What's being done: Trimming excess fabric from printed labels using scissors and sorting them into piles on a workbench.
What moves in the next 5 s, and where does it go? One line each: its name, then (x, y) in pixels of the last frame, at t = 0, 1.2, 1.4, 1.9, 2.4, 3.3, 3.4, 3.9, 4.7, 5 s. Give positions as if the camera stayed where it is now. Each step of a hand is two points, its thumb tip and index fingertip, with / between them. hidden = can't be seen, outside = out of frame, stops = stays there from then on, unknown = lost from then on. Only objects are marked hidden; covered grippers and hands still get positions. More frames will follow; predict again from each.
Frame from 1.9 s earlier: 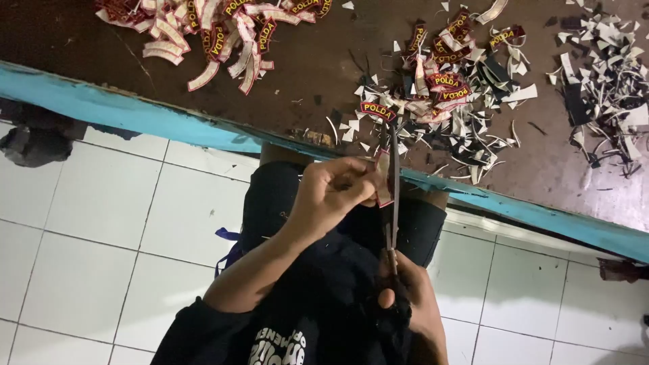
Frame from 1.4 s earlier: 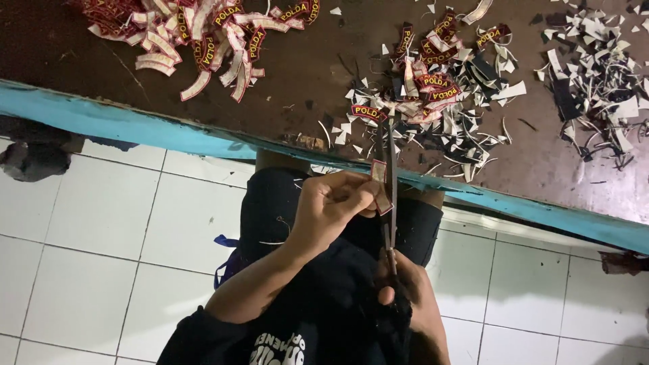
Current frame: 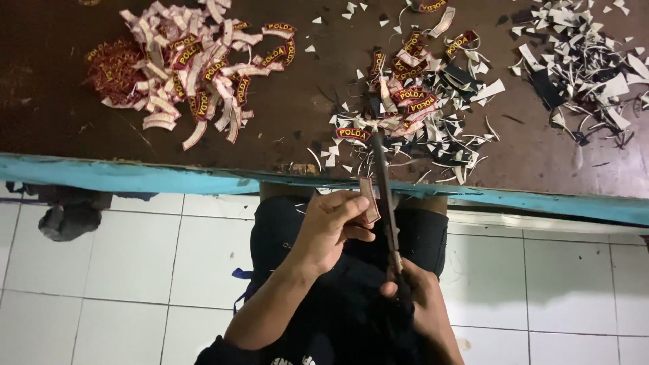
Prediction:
large dark scissors: (392, 241) (396, 227) (398, 228) (398, 231) (390, 240) (390, 247) (389, 247) (389, 247) (395, 241) (399, 243)
curved red POLDA label: (369, 201) (279, 112) stops
curved red POLDA label: (353, 133) (353, 133) (355, 135) (343, 130) (355, 166) (360, 194) (360, 194) (358, 202) (353, 201) (352, 175)
left hand: (367, 201)/(374, 211) (346, 139)/(350, 124) (349, 138)/(348, 130) (344, 126)/(349, 123) (356, 164)/(365, 161) (364, 193)/(370, 193) (364, 196)/(369, 191) (368, 199)/(373, 195) (362, 187)/(368, 192) (353, 181)/(355, 171)
right hand: (381, 282)/(395, 289) (380, 255)/(393, 269) (381, 254)/(386, 264) (387, 259)/(388, 271) (392, 294)/(391, 285) (390, 305)/(400, 297) (391, 308)/(400, 298) (389, 304)/(400, 297) (387, 286)/(402, 292) (403, 304)/(401, 291)

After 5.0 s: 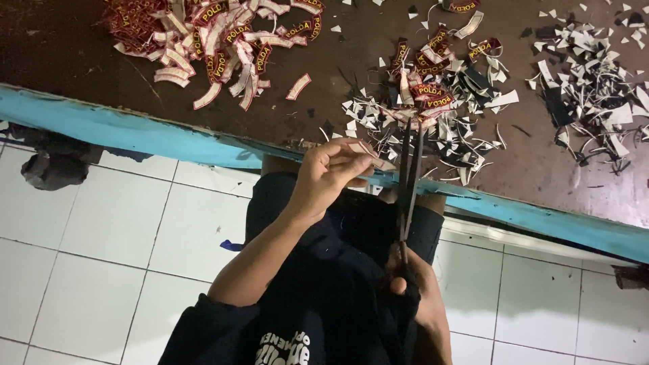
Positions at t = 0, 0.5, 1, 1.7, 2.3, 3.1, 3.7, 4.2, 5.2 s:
large dark scissors: (404, 229) (389, 232) (386, 227) (387, 226) (392, 229) (385, 238) (384, 237) (384, 235) (392, 228)
curved red POLDA label: (369, 155) (358, 153) (359, 157) (359, 156) (359, 146) (375, 151) (375, 154) (376, 153) (386, 160)
left hand: (369, 161)/(372, 153) (371, 165)/(364, 159) (370, 172)/(365, 161) (370, 172)/(368, 158) (369, 165)/(370, 151) (370, 174)/(369, 160) (368, 174)/(369, 159) (373, 175)/(373, 163) (384, 181)/(385, 171)
right hand: (402, 286)/(397, 277) (386, 285)/(390, 282) (380, 279)/(386, 278) (382, 278)/(390, 280) (384, 275)/(387, 281) (383, 294)/(389, 288) (385, 293)/(389, 290) (380, 290)/(387, 285) (383, 278)/(385, 274)

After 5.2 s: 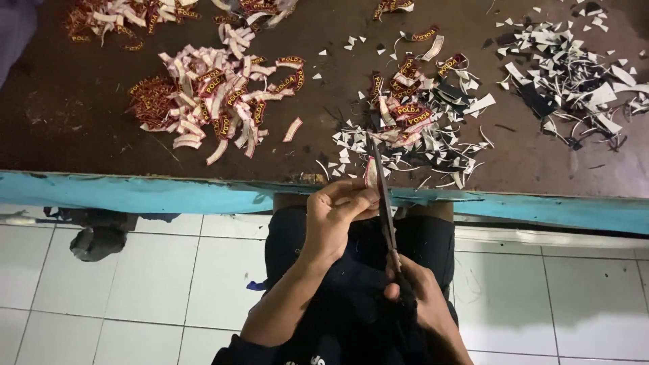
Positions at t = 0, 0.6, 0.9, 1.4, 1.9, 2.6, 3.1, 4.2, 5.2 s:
large dark scissors: (390, 237) (392, 236) (393, 242) (395, 237) (395, 237) (400, 233) (397, 231) (392, 238) (380, 247)
curved red POLDA label: (371, 176) (376, 185) (374, 191) (375, 195) (378, 199) (364, 185) (359, 181) (356, 169) (347, 171)
left hand: (373, 195)/(374, 187) (377, 200)/(383, 192) (365, 190)/(367, 180) (369, 193)/(371, 190) (371, 192)/(379, 188) (359, 189)/(349, 177) (358, 187)/(359, 171) (362, 189)/(352, 157) (347, 187)/(316, 180)
right hand: (387, 284)/(395, 283) (387, 283)/(395, 283) (389, 289)/(399, 288) (402, 290)/(404, 286) (391, 285)/(401, 285) (391, 275)/(402, 282) (383, 272)/(387, 277) (392, 284)/(390, 283) (377, 293)/(386, 296)

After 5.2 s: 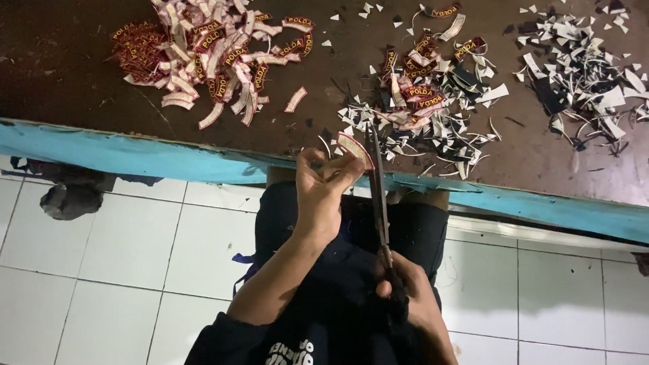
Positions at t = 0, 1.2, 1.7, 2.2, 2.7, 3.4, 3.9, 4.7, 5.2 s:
large dark scissors: (383, 233) (387, 236) (388, 233) (392, 235) (392, 233) (395, 239) stops
curved red POLDA label: (357, 151) (370, 164) (370, 165) (373, 168) (373, 171) (370, 180) (375, 190) (375, 196) (371, 201)
left hand: (355, 168)/(322, 157) (362, 182)/(332, 161) (361, 181)/(332, 165) (364, 184)/(334, 167) (365, 186)/(336, 167) (365, 176)/(366, 188) (369, 184)/(375, 179) stops
right hand: (379, 280)/(383, 282) (389, 291)/(391, 284) (382, 282)/(390, 285) (393, 292)/(399, 284) (392, 287)/(400, 284) (391, 291)/(402, 288) stops

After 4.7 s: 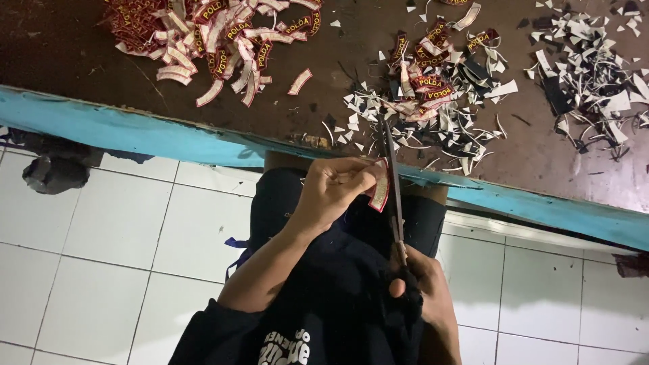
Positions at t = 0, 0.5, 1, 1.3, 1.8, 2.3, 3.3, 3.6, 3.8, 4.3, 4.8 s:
large dark scissors: (399, 231) (401, 231) (398, 233) (397, 231) (402, 227) (416, 214) (416, 196) (414, 190) (414, 184) (411, 178) (393, 176)
curved red POLDA label: (380, 187) (376, 191) (376, 194) (376, 195) (376, 191) (364, 154) (281, 79) (280, 78) stops
curved red POLDA label: (401, 48) (401, 48) (401, 48) (401, 48) (401, 48) (401, 48) (401, 48) (401, 48) (401, 48) (398, 47) (369, 82)
left hand: (378, 174)/(384, 169) (373, 175)/(382, 172) (374, 174)/(381, 171) (374, 176)/(382, 173) (374, 171)/(382, 172) (359, 148)/(366, 141) (287, 83)/(275, 35) (317, 87)/(313, 80) (328, 67)/(322, 55) (399, 34)/(399, 30) (376, 90)/(375, 92)
right hand: (397, 287)/(402, 280) (394, 281)/(406, 281) (396, 291)/(404, 281) (392, 285)/(399, 278) (391, 276)/(407, 277) (396, 255)/(397, 258) (402, 222)/(398, 236) (398, 215)/(398, 226) (392, 213)/(398, 217) (391, 206)/(396, 212) (383, 206)/(383, 216)

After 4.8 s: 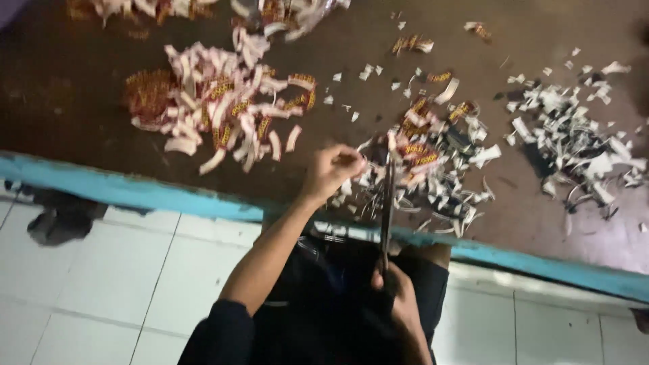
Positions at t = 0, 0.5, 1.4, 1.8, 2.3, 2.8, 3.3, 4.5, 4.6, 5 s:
large dark scissors: (384, 243) (381, 254) (388, 258) (394, 257) (399, 244) (388, 224) (387, 222) (384, 233) stops
curved red POLDA label: (357, 157) (354, 171) (373, 173) (375, 182) (379, 182) (372, 175) (370, 172) (367, 188) stops
left hand: (363, 165)/(363, 166) (353, 178)/(348, 161) (377, 187)/(378, 177) (373, 178)/(369, 173) (381, 186)/(384, 180) (375, 172)/(378, 167) (372, 171)/(375, 168) (374, 183)/(379, 182) stops
right hand: (375, 275)/(377, 283) (367, 286)/(374, 294) (380, 286)/(373, 290) (383, 288)/(373, 288) (385, 271)/(391, 287) (378, 256)/(380, 269) (374, 258)/(378, 267) (371, 266)/(377, 277) (372, 265)/(378, 276) (375, 260)/(378, 275)

